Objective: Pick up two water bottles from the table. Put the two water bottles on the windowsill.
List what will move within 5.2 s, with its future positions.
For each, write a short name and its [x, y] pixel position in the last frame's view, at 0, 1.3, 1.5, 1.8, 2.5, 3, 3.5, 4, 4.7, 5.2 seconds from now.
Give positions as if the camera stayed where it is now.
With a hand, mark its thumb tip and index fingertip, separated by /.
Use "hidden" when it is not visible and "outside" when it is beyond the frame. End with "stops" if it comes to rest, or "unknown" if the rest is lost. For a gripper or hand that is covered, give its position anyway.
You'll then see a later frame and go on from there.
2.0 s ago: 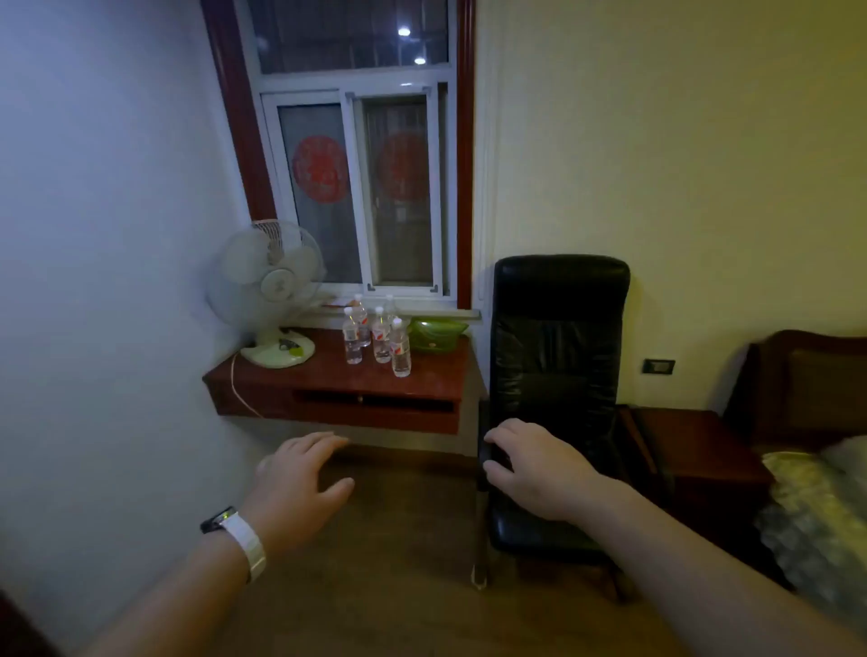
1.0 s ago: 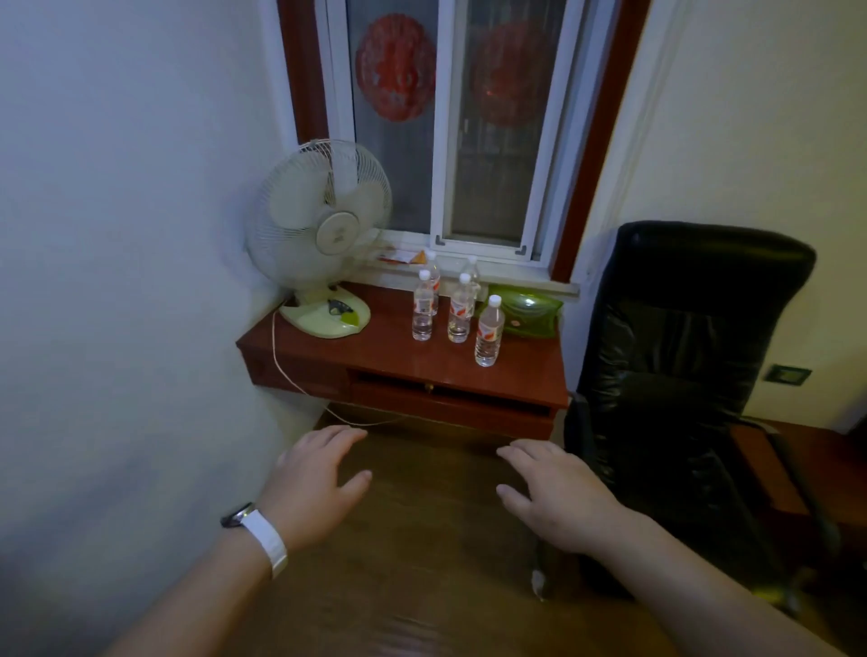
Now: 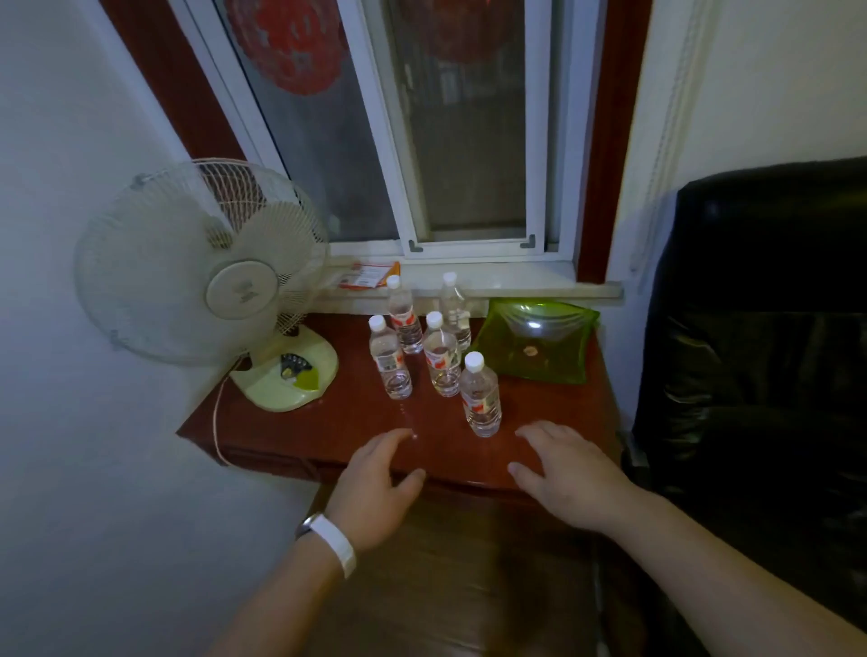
clear water bottle with white cap: [480, 397] [482, 387] [477, 381] [459, 391] [390, 380] [372, 377] [397, 369] [474, 391] outside hidden
clear water bottle with white cap: [442, 356] [442, 356] [442, 356] [442, 356] [445, 353] [438, 350] [464, 355] [561, 428] hidden hidden
left hand: [421, 469]/[412, 426] [491, 405]/[482, 369] [487, 399]/[480, 362] [467, 399]/[459, 376] [399, 384]/[388, 370] [379, 378]/[363, 366] [400, 370]/[395, 349] [469, 386]/[481, 369] outside unknown
right hand: [506, 460]/[511, 425] [499, 413]/[518, 413] [503, 406]/[520, 407] [491, 387]/[502, 384] [428, 359]/[450, 335] [424, 363]/[436, 336] [445, 353]/[463, 336] [532, 422]/[564, 404] unknown

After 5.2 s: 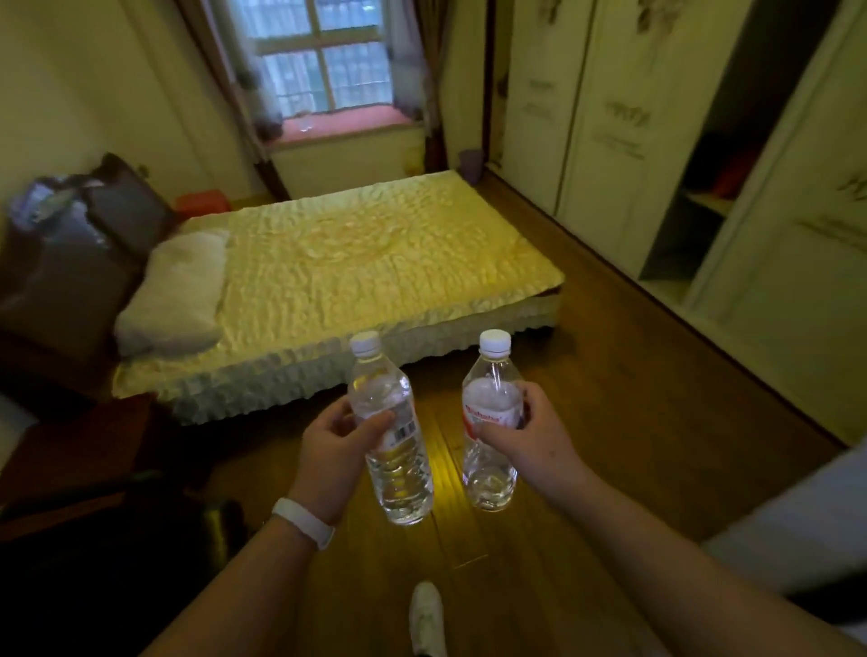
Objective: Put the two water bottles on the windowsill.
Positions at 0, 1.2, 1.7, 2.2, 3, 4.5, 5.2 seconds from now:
clear water bottle with white cap: [389, 431] [615, 230] [657, 178] [640, 135] [658, 113] [575, 77] [549, 63]
clear water bottle with white cap: [492, 423] [680, 239] [720, 197] [685, 150] [691, 128] [597, 85] [566, 68]
left hand: [392, 416]/[384, 397] [619, 227]/[619, 215] [662, 172]/[658, 164] [647, 128]/[643, 128] [665, 107]/[656, 107] [576, 78]/[574, 69] [549, 62]/[547, 55]
right hand: [472, 429]/[494, 395] [669, 232]/[686, 220] [714, 186]/[732, 177] [677, 140]/[694, 135] [685, 120]/[697, 115] [594, 78]/[597, 75] [566, 62]/[566, 59]

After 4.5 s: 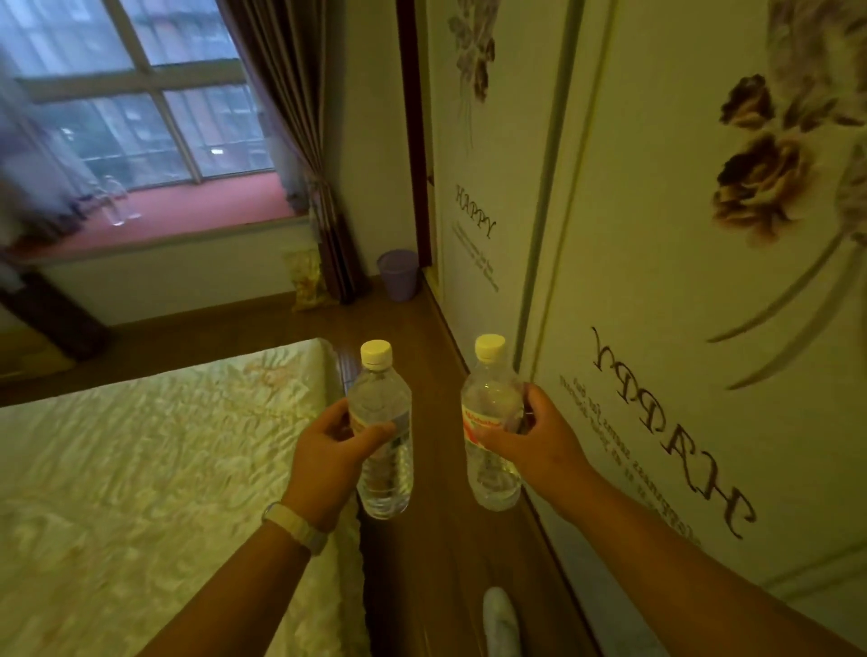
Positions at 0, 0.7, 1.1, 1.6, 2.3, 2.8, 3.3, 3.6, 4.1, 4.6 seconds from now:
clear water bottle with white cap: [382, 432] [366, 267] [331, 238] [306, 188] [307, 145] [274, 150] [210, 144] [181, 149] [146, 148] [116, 147]
clear water bottle with white cap: [493, 425] [439, 256] [394, 226] [355, 184] [343, 140] [311, 148] [246, 137] [215, 141] [177, 138] [144, 143]
left hand: [391, 426]/[381, 394] [368, 262]/[359, 243] [332, 234]/[324, 221] [309, 184]/[302, 175] [310, 141]/[299, 138] [275, 144]/[265, 144] [211, 140]/[201, 138] [183, 142]/[171, 145] [146, 144]/[135, 143] [118, 144]/[109, 142]
right hand: [472, 424]/[495, 384] [428, 253]/[435, 236] [383, 225]/[392, 212] [345, 180]/[355, 172] [335, 141]/[340, 131] [305, 147]/[306, 140] [240, 138]/[242, 130] [210, 141]/[211, 136] [174, 140]/[169, 134] [141, 144]/[138, 140]

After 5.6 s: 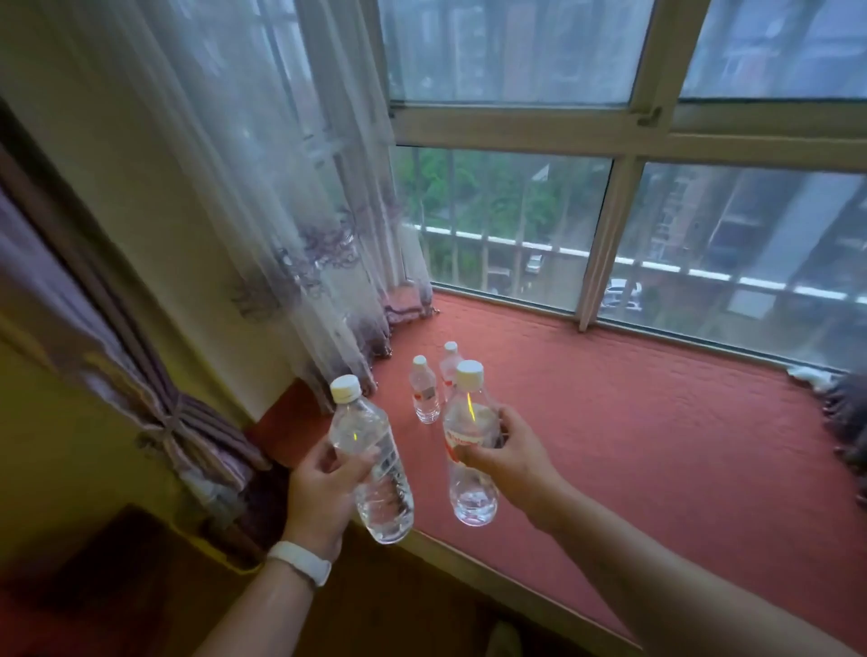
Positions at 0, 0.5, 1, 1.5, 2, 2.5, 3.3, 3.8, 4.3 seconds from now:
clear water bottle with white cap: [370, 462] [439, 365] [467, 351] [482, 368] [487, 381] [489, 390] stops
clear water bottle with white cap: [471, 446] [519, 363] [532, 359] [523, 375] [527, 394] [525, 404] [515, 396] stops
left hand: [377, 454]/[368, 430] [447, 364]/[442, 343] [475, 358]/[468, 338] [492, 377]/[480, 366] [495, 393]/[483, 375] [499, 403]/[484, 382] [465, 339]/[473, 329] [459, 335]/[474, 322] [590, 561]/[626, 533]
right hand: [453, 454]/[470, 417] [503, 366]/[521, 345] [515, 359]/[538, 347] [507, 381]/[531, 373] [511, 399]/[533, 393] [506, 407]/[529, 407] [526, 352]/[541, 355] [523, 368]/[546, 369] outside/[715, 648]

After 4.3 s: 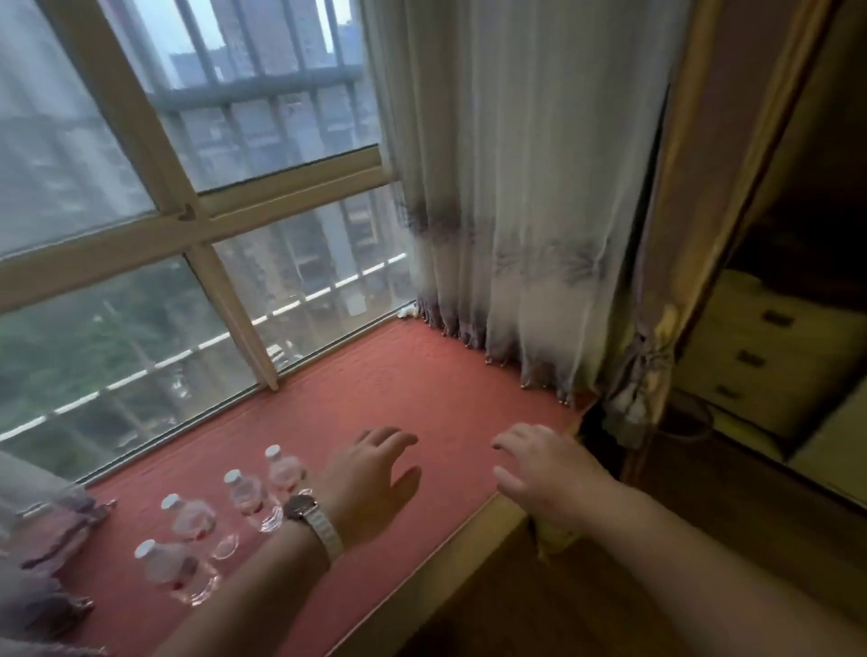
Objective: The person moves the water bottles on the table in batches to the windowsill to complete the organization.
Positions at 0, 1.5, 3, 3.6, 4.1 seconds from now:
left hand: [421, 465]/[420, 434] [848, 353]/[862, 352] outside outside unknown
right hand: [488, 461]/[487, 434] outside outside outside unknown

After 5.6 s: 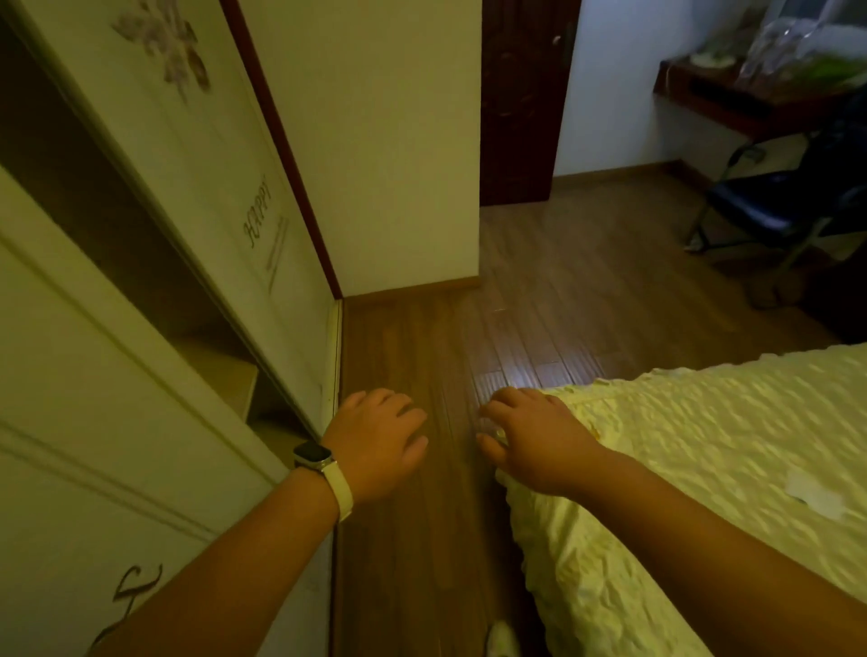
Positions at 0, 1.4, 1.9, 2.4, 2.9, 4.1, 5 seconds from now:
left hand: [426, 436]/[424, 416] [436, 203]/[443, 201] [490, 155]/[493, 156] [527, 137]/[530, 139] [548, 95]/[553, 101] [646, 71]/[646, 76] [681, 46]/[685, 47]
right hand: [477, 435]/[480, 413] [462, 204]/[471, 202] [508, 158]/[515, 161] [546, 138]/[553, 142] [559, 98]/[567, 102] [665, 68]/[669, 74] [696, 42]/[701, 46]

